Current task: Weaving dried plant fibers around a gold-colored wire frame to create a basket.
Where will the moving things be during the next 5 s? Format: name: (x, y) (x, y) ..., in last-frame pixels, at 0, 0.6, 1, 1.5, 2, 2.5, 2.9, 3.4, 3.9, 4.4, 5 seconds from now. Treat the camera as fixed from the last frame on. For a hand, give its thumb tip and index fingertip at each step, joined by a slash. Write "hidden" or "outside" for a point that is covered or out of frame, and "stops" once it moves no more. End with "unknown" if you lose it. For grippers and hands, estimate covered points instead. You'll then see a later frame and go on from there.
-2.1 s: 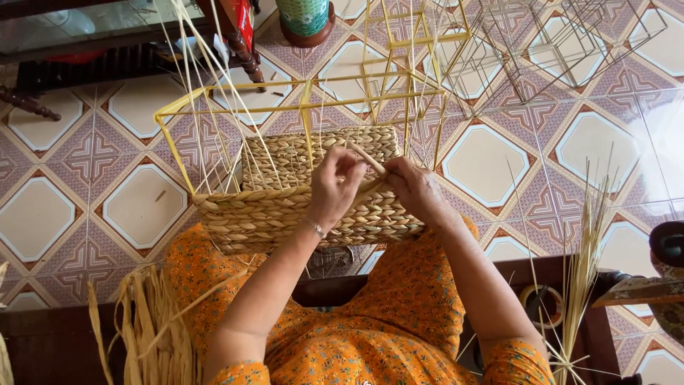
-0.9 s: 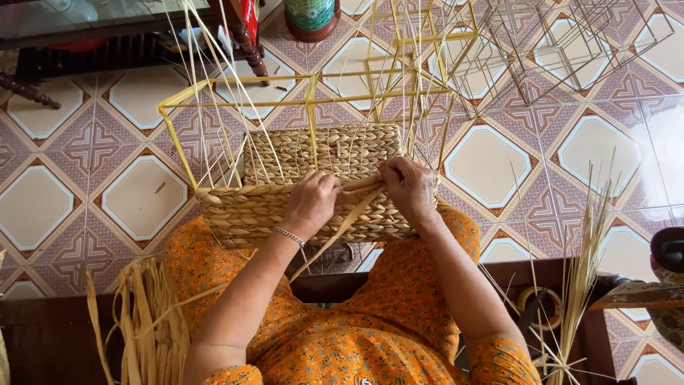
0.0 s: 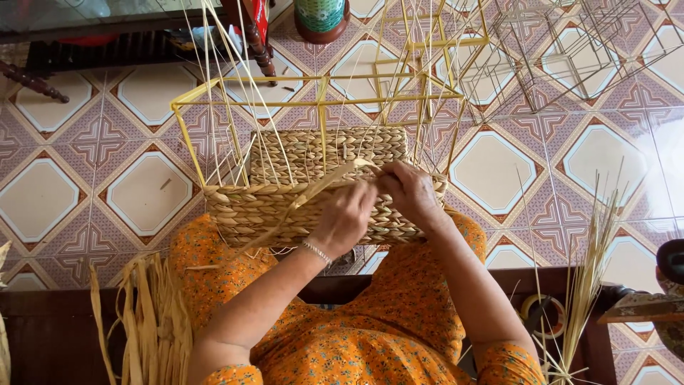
dried fiber strand: (312, 191) (303, 181) (283, 194) (355, 186) (354, 190) (278, 220) (298, 217) (291, 216) (329, 200) (226, 258) (238, 250)
dried fiber strand: hidden hidden hidden hidden hidden hidden hidden (144, 265) (190, 263) (241, 231) (260, 221)
left hand: (373, 194)/(373, 188) (333, 162)/(340, 175) (333, 207)/(330, 171) (345, 187)/(349, 174) (332, 186)/(335, 185) (192, 261)/(181, 263) (131, 278)/(130, 280) (141, 274)/(142, 271) (265, 206)/(264, 205) (370, 191)/(368, 184) (351, 205)/(348, 198)
right hand: (383, 176)/(383, 171) (380, 173)/(383, 169) (369, 176)/(371, 176) (372, 177)/(376, 180) (374, 172)/(379, 174) (379, 168)/(378, 169) (384, 164)/(386, 166) (381, 168)/(383, 169) (381, 182)/(382, 176) (373, 197)/(375, 194) (373, 169)/(380, 164)

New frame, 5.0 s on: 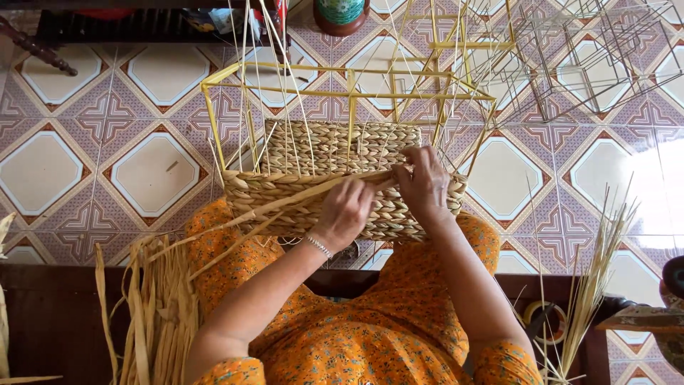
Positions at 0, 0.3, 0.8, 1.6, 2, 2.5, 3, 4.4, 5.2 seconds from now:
dried fiber strand: (256, 231) (249, 230) (253, 229) (254, 232) (253, 243) (343, 208) (334, 209) (331, 216) (253, 260)
dried fiber strand: (280, 204) (265, 211) (269, 213) (265, 216) (269, 229) (361, 180) (353, 176) (333, 181) hidden
dried fiber strand: hidden hidden hidden hidden hidden hidden hidden (178, 239) (296, 166)
left hand: (370, 194)/(369, 187) (344, 183)/(341, 183) (363, 164)/(363, 164) (390, 149)/(388, 134) (364, 161)/(373, 169) (348, 172)/(349, 172) (328, 179)/(322, 179) (236, 198)/(231, 197) (384, 174)/(380, 173)
right hand: (396, 160)/(404, 155) (386, 177)/(382, 166) (391, 171)/(391, 166) (395, 173)/(395, 167) (390, 168)/(388, 163) (378, 175)/(379, 175) (386, 168)/(388, 164) (397, 168)/(400, 163) (395, 181)/(398, 178)

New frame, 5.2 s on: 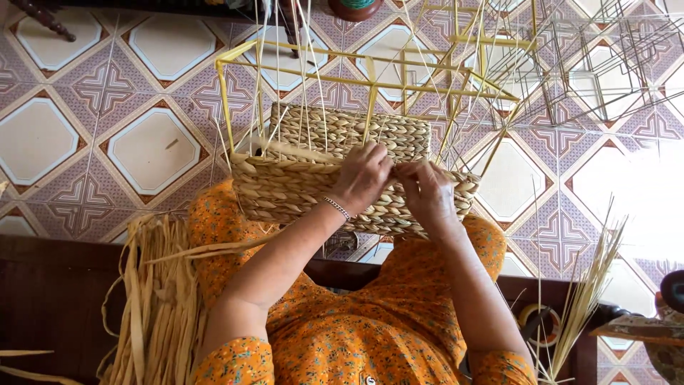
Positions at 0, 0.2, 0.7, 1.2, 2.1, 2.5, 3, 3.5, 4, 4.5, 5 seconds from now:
dried fiber strand: (251, 245) (252, 244) (248, 219) (271, 194) (256, 215) (328, 185) (330, 184) (234, 191) (268, 196) (268, 204) (330, 191)
dried fiber strand: (299, 153) (296, 146) (264, 165) (309, 170) (335, 155) (339, 171) (335, 171) (328, 173) (333, 50) (427, 75) (361, 129)
left hand: (388, 166)/(385, 165) (389, 174)/(383, 169) (342, 173)/(342, 173) (363, 164)/(368, 140) (308, 201)/(332, 168) (318, 170)/(325, 162) (312, 178)/(308, 163) (315, 172)/(312, 167) (353, 160)/(360, 152) (360, 154)/(356, 144) (314, 172)/(309, 161)
right hand: (399, 174)/(402, 171) (400, 160)/(406, 158) (377, 180)/(376, 164) (386, 165)/(386, 162) (378, 156)/(382, 161) (374, 161)/(377, 167) (383, 151)/(398, 139) (366, 171)/(363, 158) (379, 148)/(384, 141) (373, 162)/(374, 146) (370, 160)/(373, 147)

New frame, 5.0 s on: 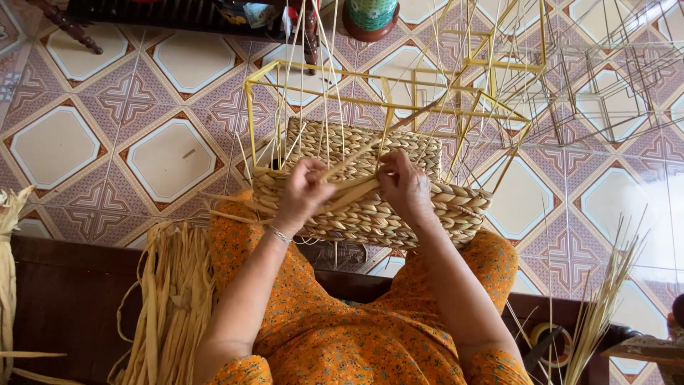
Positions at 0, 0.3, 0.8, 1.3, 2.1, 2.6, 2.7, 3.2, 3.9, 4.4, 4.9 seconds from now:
dried fiber strand: (342, 200) (331, 198) (328, 195) (257, 237) (337, 196) (330, 213) (330, 210) (269, 199) (265, 208) (262, 191) (268, 197)
dried fiber strand: (374, 142) (320, 174) (290, 189) (264, 114) (255, 164) (330, 184) (329, 179) (338, 180) (342, 177) (267, 147) (284, 136)
left hand: (328, 181)/(323, 171) (272, 153)/(295, 166) (313, 202)/(309, 201) (364, 174)/(368, 157) (342, 193)/(341, 171) (320, 192)/(317, 194) (318, 188)/(314, 183) (320, 189)/(322, 184) (326, 187)/(326, 182) (330, 171)/(330, 170) (348, 158)/(345, 157)
right hand: (382, 172)/(385, 160) (380, 173)/(383, 167) (375, 186)/(367, 171) (380, 174)/(378, 172) (367, 176)/(367, 176) (370, 167)/(369, 168) (370, 165)/(374, 159) (363, 169)/(359, 165) (366, 168)/(362, 162) (359, 173)/(361, 172) (365, 175)/(366, 174)

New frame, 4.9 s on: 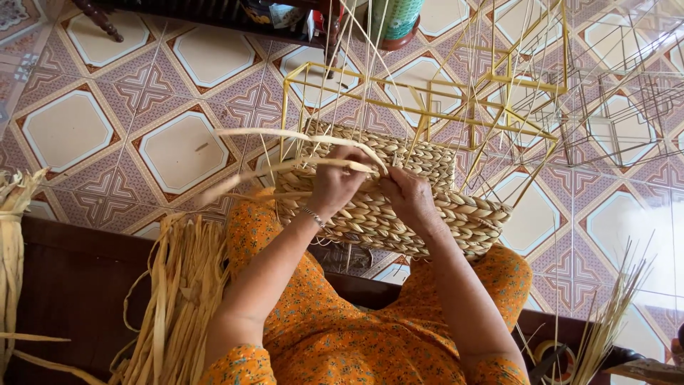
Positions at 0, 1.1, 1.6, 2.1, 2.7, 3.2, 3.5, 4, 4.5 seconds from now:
dried fiber strand: (283, 196) (287, 193) (261, 194) (264, 198) (323, 212) (335, 196) (328, 178) hidden hidden
dried fiber strand: (305, 136) (329, 177) (248, 147) (313, 116) (338, 179) (291, 182) (255, 186) (311, 154) (325, 169)
left hand: (367, 163)/(364, 161) (332, 190)/(333, 183) (326, 161)/(330, 157) (358, 154)/(360, 155) (314, 170)/(323, 172) (327, 210)/(321, 199) (314, 172)/(318, 168) (354, 164)/(360, 151) (327, 190)/(331, 190)
right hand: (382, 180)/(383, 180) (369, 166)/(379, 164) (357, 178)/(358, 172) (374, 174)/(376, 168) (362, 175)/(364, 176) (356, 170)/(357, 164) (347, 182)/(348, 173) (364, 176)/(363, 170) (357, 170)/(360, 161)

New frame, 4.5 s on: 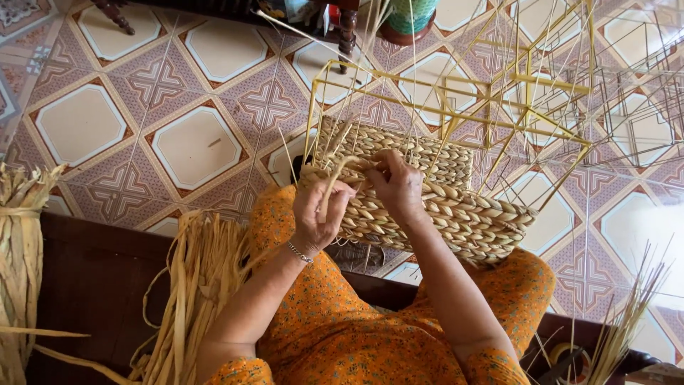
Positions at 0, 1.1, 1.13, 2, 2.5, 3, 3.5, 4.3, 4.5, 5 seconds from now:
woven basket on gold wire frame: (417, 180) (418, 177) (418, 177) (422, 177) (418, 179) (399, 178) (382, 177) (400, 179) (400, 176) (404, 172)
dried fiber strand: hidden (338, 193) (338, 193) (349, 187) (323, 223) (305, 227) (312, 224) (307, 227) (314, 222) (322, 220)
dried fiber strand: (337, 169) (330, 173) (330, 173) (333, 130) (334, 175) (282, 170) (283, 174) (329, 172) hidden hidden
dried fiber strand: hidden hidden hidden hidden hidden hidden hidden (189, 127) (267, 173) (245, 154)
left hand: (340, 191)/(344, 191) (322, 210)/(316, 198) (318, 204)/(313, 200) (344, 158)/(346, 165) (314, 166)/(314, 166) (226, 169)/(223, 166) (221, 217)/(216, 221) (292, 140)/(289, 127) (342, 170)/(337, 167) (351, 175)/(346, 173)
right hand: (369, 169)/(371, 161) (364, 161)/(373, 156) (361, 163)/(367, 161) (367, 166)/(369, 162) (353, 171)/(353, 170) (351, 167)/(349, 163) (348, 165)/(349, 161) (353, 171)/(355, 169) (354, 179)/(357, 177) (360, 167)/(364, 167)

